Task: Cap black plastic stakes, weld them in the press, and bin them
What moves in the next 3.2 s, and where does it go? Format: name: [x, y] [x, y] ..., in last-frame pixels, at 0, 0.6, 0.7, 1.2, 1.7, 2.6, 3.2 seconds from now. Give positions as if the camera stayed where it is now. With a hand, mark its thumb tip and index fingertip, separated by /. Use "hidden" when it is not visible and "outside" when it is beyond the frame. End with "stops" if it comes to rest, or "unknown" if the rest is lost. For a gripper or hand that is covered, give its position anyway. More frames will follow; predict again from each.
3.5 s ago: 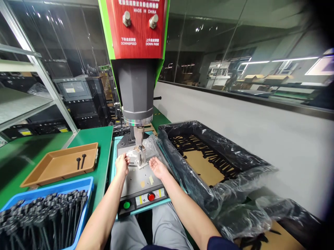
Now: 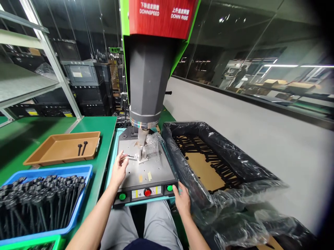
black plastic stake with cap: [141, 152] [141, 152] [141, 152] [140, 150] [141, 150] [138, 175] [94, 207]
left hand: [127, 158]/[123, 151] [134, 141]/[135, 142] [135, 142]/[134, 142] [138, 143]/[136, 141] [136, 143]/[134, 140] [137, 176]/[137, 170] [106, 205]/[107, 207]

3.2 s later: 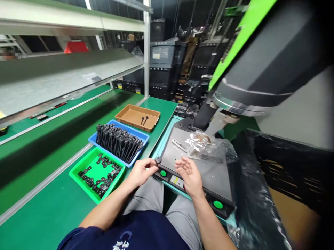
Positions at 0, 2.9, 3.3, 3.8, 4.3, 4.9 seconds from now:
black plastic stake: hidden outside [221, 200] [205, 186] [202, 183] [187, 166]
small black cap: hidden [159, 162] [203, 175] [201, 177] [199, 177] hidden
left hand: [158, 168]/[158, 169] [163, 167]/[161, 160] [205, 181]/[207, 174] [201, 182]/[203, 175] [200, 181]/[201, 176] [196, 137]/[193, 135]
right hand: [179, 167]/[182, 158] outside [217, 203]/[209, 201] [203, 190]/[197, 189] [196, 184]/[193, 186] [188, 152]/[185, 151]

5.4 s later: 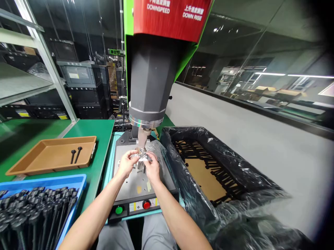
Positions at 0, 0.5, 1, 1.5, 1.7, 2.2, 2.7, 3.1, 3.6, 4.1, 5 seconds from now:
black plastic stake: [146, 160] [141, 156] [138, 156] [139, 157] stops
clear plastic film: [149, 151] [146, 147] [144, 148] [144, 152] [145, 153] [148, 154] stops
left hand: [141, 156]/[138, 152] [139, 154]/[135, 146] [138, 152]/[134, 144] [138, 156]/[135, 148] [139, 158]/[135, 149] [140, 160]/[137, 149] [118, 198]/[111, 188] [118, 205]/[112, 192] [119, 207]/[112, 192] [119, 200]/[114, 190] [140, 159]/[138, 153]
right hand: [145, 159]/[146, 154] [140, 151]/[142, 147] [142, 150]/[141, 147] [142, 154]/[145, 148] [148, 160]/[151, 153] [158, 171]/[158, 168] [173, 192]/[175, 185] [172, 199]/[177, 187] [171, 198]/[177, 186] [171, 198]/[177, 186] [143, 171]/[141, 166]

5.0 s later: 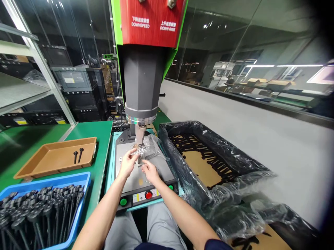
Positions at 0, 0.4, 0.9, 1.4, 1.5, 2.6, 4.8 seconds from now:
black plastic stake: [140, 155] [140, 152] [141, 153] [147, 177] [147, 179] [88, 219] hidden
left hand: [139, 153]/[137, 149] [139, 151]/[136, 146] [138, 150]/[136, 145] [135, 162]/[133, 158] [135, 169]/[133, 164] [95, 224]/[98, 225] outside
right hand: [143, 165]/[141, 161] [141, 148]/[142, 143] [142, 146]/[141, 145] [145, 169]/[145, 162] [144, 173]/[144, 164] [124, 203]/[123, 186] unknown

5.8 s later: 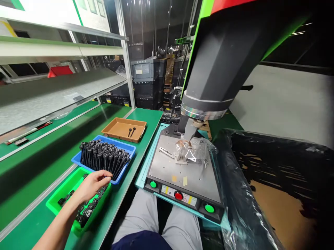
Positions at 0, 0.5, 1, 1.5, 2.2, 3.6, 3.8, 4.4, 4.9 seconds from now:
black plastic stake: hidden [172, 185] [179, 192] [182, 202] [182, 165] [183, 149] stops
small black cap: [109, 178] [168, 179] [181, 184] [183, 182] hidden hidden hidden hidden hidden
clear plastic film: [194, 151] [194, 151] [194, 151] [194, 151] [195, 146] [190, 144] [190, 145] [193, 146] [193, 146]
left hand: [111, 178]/[113, 178] [168, 183]/[166, 176] [179, 185]/[178, 183] [182, 183]/[184, 181] [181, 144]/[180, 143] [175, 139]/[173, 138] [174, 139]/[173, 138] [174, 140]/[172, 138] [155, 164]/[150, 157]

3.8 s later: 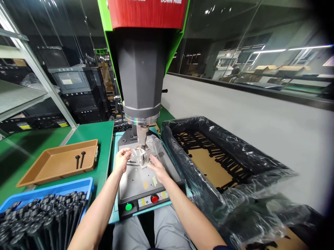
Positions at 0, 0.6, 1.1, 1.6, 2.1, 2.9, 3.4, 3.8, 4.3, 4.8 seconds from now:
black plastic stake: [142, 154] [142, 154] [142, 154] [142, 154] [142, 154] [142, 154] [143, 155] [142, 154] [146, 171] [159, 180]
left hand: [132, 151]/[130, 150] [132, 152]/[130, 150] [122, 188]/[114, 182] [125, 204]/[118, 192] [122, 199]/[116, 191] [131, 154]/[131, 150] [132, 153]/[132, 148] stops
right hand: [148, 164]/[149, 154] [156, 162]/[152, 158] [176, 185]/[178, 180] [179, 191]/[182, 180] [178, 191]/[182, 179] [140, 174]/[138, 166] [145, 156]/[147, 149] [143, 148]/[142, 145] [147, 159]/[147, 158] [157, 185]/[157, 175]

